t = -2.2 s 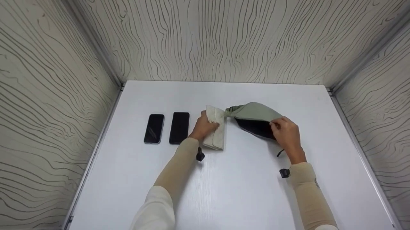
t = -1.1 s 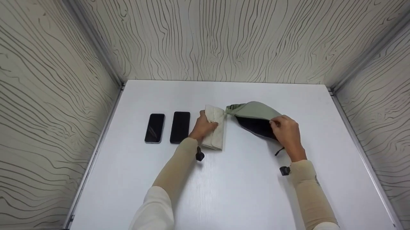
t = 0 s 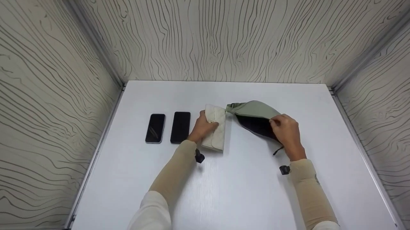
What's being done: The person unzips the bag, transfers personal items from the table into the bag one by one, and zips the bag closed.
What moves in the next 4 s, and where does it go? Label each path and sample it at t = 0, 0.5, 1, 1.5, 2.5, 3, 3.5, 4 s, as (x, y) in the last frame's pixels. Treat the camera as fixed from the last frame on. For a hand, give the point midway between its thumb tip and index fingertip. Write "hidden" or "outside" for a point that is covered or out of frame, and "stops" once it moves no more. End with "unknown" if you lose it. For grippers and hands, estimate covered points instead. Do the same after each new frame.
cream quilted wallet: (214, 128) (213, 129) (214, 129) (218, 129) (229, 134) (234, 135) (238, 136) (242, 138)
left hand: (217, 123) (216, 123) (217, 123) (221, 123) (234, 128) (239, 128) (244, 130) (248, 132)

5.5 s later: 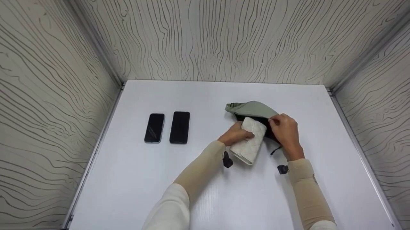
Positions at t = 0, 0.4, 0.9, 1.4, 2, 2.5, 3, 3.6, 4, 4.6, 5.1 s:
cream quilted wallet: (249, 141) (250, 140) (252, 137) (253, 135) (257, 133) (258, 131) (257, 129) stops
left hand: (255, 135) (256, 134) (258, 132) (260, 131) (256, 128) (255, 127) stops

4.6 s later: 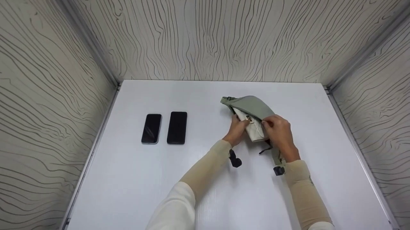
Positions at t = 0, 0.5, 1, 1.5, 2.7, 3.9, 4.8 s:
right hand: (268, 127) (267, 128) (266, 128) (265, 129) (259, 130) stops

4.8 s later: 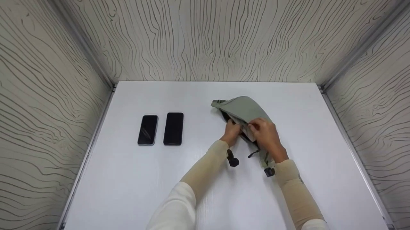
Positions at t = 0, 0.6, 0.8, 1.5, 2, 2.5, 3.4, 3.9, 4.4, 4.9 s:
left hand: (242, 128) (243, 127) (243, 127) (244, 128) (242, 127) (233, 122) (220, 115) (215, 113) (211, 110) (206, 108)

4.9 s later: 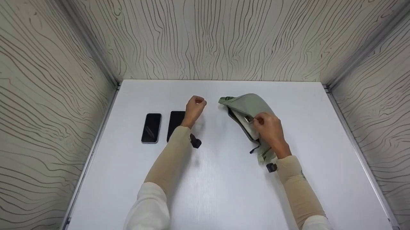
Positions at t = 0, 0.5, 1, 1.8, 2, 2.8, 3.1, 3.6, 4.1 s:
left hand: (209, 106) (205, 104) (200, 103) (193, 102) (192, 103) (186, 105) (184, 107) (181, 110) (181, 114)

